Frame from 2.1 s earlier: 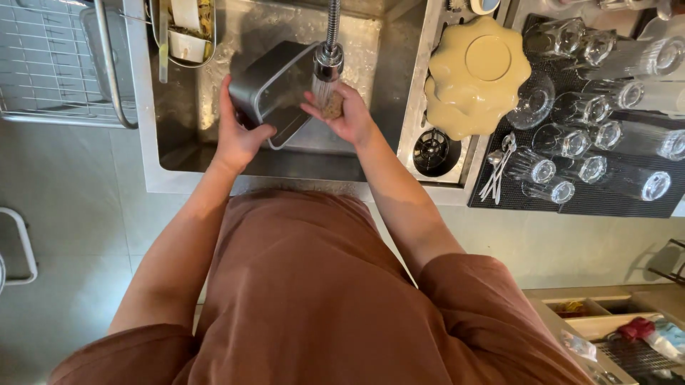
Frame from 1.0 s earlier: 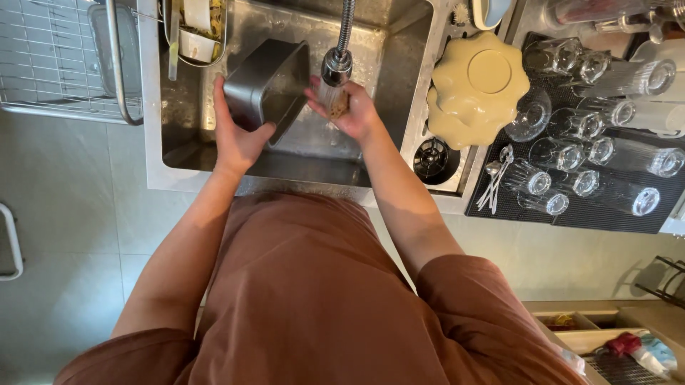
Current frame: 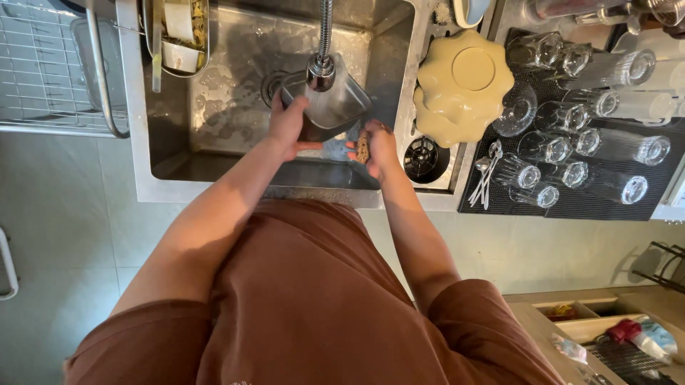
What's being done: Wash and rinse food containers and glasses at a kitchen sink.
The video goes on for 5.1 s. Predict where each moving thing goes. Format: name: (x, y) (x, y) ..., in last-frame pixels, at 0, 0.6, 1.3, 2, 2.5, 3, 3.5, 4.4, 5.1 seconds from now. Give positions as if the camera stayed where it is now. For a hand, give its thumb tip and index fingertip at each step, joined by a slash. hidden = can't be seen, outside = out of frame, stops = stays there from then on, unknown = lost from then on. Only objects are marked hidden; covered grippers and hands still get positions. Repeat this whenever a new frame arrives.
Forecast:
rectangular steel food container: (330, 102) (296, 114) (335, 140) (324, 64) (315, 105) (310, 118) (293, 118) (268, 114) (230, 135)
brown scrubbing sponge: (363, 147) (367, 123) (384, 138) (401, 134) (387, 134) (392, 125) (395, 127) (325, 126) (287, 125)
left hand: (305, 98)/(283, 87) (247, 109)/(263, 114) (294, 104)/(322, 131) (293, 90)/(296, 80) (273, 101)/(296, 115) (274, 123)/(278, 119) (261, 126)/(260, 105) (283, 154)/(272, 106) (210, 147)/(165, 106)
right hand: (368, 124)/(365, 121) (361, 121)/(354, 102) (361, 138)/(370, 134) (378, 138)/(382, 126) (369, 134)/(373, 119) (375, 121)/(382, 112) (378, 122)/(385, 115) (330, 114)/(320, 112) (292, 134)/(290, 112)

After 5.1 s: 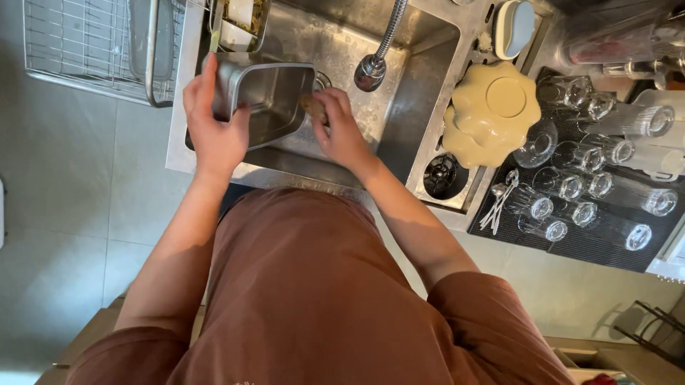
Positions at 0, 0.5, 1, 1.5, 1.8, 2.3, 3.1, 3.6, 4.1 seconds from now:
rectangular steel food container: (264, 101) (286, 106) (255, 96) (256, 96) (248, 94) (264, 104) (238, 110) (274, 125) (338, 113)
brown scrubbing sponge: (314, 107) (295, 110) (320, 110) (294, 88) (291, 93) (298, 84) (334, 107) (364, 114) (393, 121)
left hand: (241, 110)/(211, 57) (254, 115)/(235, 65) (238, 110)/(196, 59) (246, 117)/(200, 72) (238, 115)/(188, 66) (238, 119)/(197, 63) (201, 123)/(168, 88) (245, 129)/(217, 101) (317, 97)/(294, 78)
right hand: (317, 117)/(319, 95) (299, 126)/(295, 112) (320, 115)/(322, 112) (287, 97)/(315, 75) (288, 99)/(307, 75) (297, 80)/(309, 42) (330, 88)/(329, 76) (352, 76)/(352, 91) (404, 94)/(391, 102)

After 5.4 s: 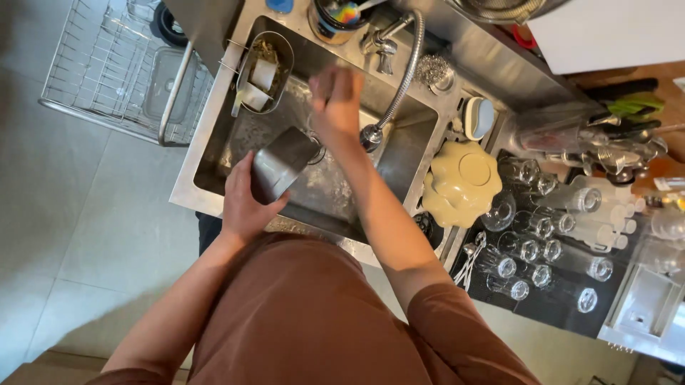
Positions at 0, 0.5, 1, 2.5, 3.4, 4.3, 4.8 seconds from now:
rectangular steel food container: (283, 164) (267, 185) (261, 154) (263, 183) (261, 181) (264, 174) (268, 168)
brown scrubbing sponge: hidden hidden hidden (283, 153) (261, 189) (285, 180) (286, 177)
left hand: (285, 197)/(253, 154) (224, 205)/(224, 181) (237, 190)/(220, 157) (233, 202)/(206, 167) (240, 211)/(202, 169) (248, 199)/(207, 161) (251, 192)/(208, 153)

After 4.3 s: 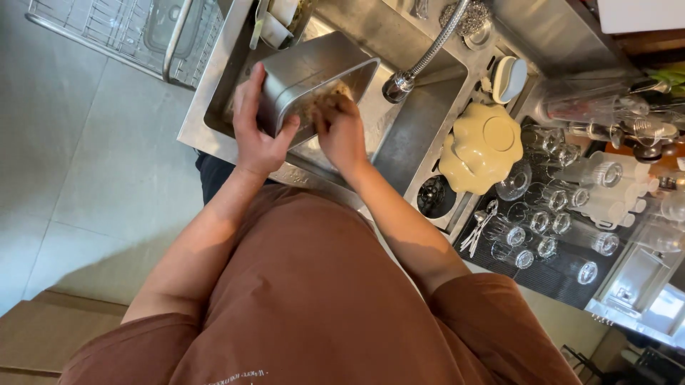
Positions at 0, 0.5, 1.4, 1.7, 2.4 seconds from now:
rectangular steel food container: (316, 86) (319, 80) (308, 98) (310, 99) (315, 91)
brown scrubbing sponge: (326, 103) (326, 100) (326, 96) (263, 130) (264, 77)
left hand: (295, 113)/(258, 62) (298, 106)/(260, 54) (279, 106)/(248, 58) (270, 101)/(251, 59) (241, 90)/(278, 82)
right hand: (310, 115)/(311, 110) (292, 124)/(289, 108) (315, 124)/(302, 113) (271, 135)/(271, 130) (266, 85)/(270, 80)

